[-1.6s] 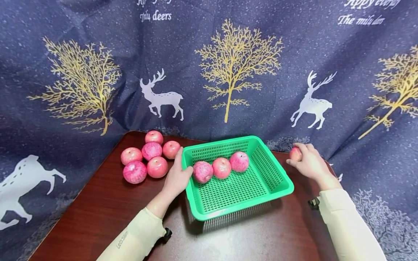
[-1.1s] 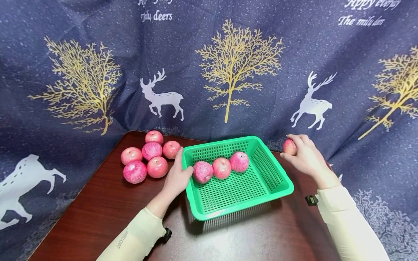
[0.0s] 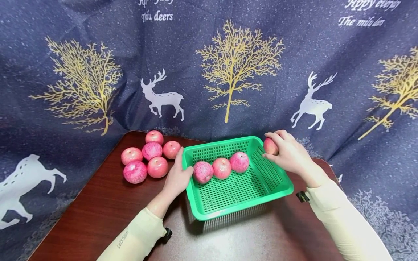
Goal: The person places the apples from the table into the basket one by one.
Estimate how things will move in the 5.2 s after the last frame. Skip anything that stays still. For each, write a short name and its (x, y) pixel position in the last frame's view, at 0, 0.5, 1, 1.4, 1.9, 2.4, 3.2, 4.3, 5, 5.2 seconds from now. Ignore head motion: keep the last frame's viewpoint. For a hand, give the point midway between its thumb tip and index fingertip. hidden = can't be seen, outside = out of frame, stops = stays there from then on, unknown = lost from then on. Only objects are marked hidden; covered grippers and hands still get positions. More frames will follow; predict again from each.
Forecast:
red-green apple: (272, 146) (262, 152) (257, 154) (255, 154) (253, 155) (253, 156) (254, 164) (254, 171) stops
right hand: (265, 145) (255, 152) (251, 157) (249, 159) (247, 159) (246, 159) (247, 166) (245, 168) stops

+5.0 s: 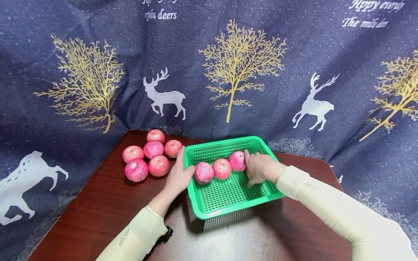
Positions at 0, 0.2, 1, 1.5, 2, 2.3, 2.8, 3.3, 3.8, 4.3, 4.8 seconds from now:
right hand: (245, 168) (245, 168) (249, 160) (260, 153) (272, 155) (277, 158) (278, 162) (275, 166) stops

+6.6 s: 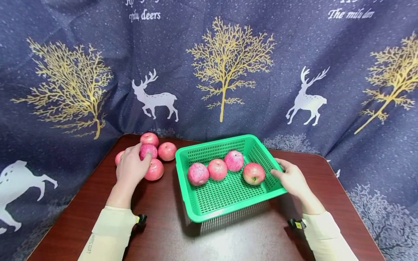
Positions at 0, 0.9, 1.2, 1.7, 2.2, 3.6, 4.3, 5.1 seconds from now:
pink striped apple: hidden hidden hidden (132, 178) (132, 178) (126, 164) (131, 164) (156, 155)
left hand: (143, 148) (137, 161) (136, 160) (137, 162) (137, 164) (133, 163) (136, 158) (162, 150)

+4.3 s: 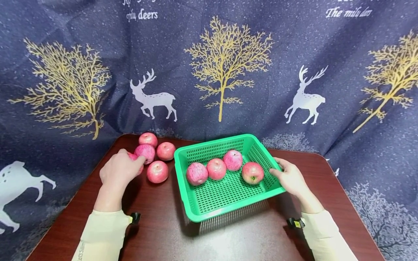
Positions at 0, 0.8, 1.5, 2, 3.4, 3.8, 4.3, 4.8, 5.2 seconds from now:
pink striped apple: (129, 164) (153, 155) (190, 157) (211, 158) (238, 170) (239, 171) (237, 176) stops
left hand: (135, 158) (160, 150) (198, 155) (218, 160) (245, 176) (247, 176) (244, 181) stops

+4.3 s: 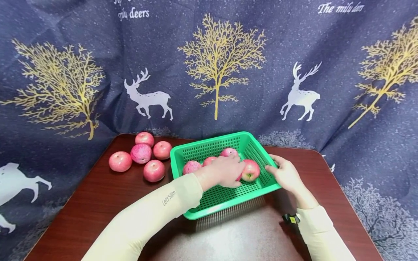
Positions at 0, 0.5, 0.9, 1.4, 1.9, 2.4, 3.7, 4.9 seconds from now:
left hand: (240, 179) (240, 177) (239, 177) (237, 178) (237, 178) (238, 179) (248, 171) (214, 144)

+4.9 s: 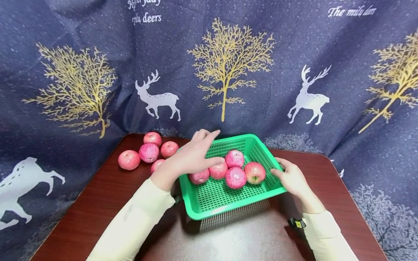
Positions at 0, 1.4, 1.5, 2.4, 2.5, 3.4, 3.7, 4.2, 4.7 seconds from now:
left hand: (221, 145) (169, 141) (165, 140) (141, 140) (140, 141) (135, 144) (134, 148) (135, 152) (136, 155)

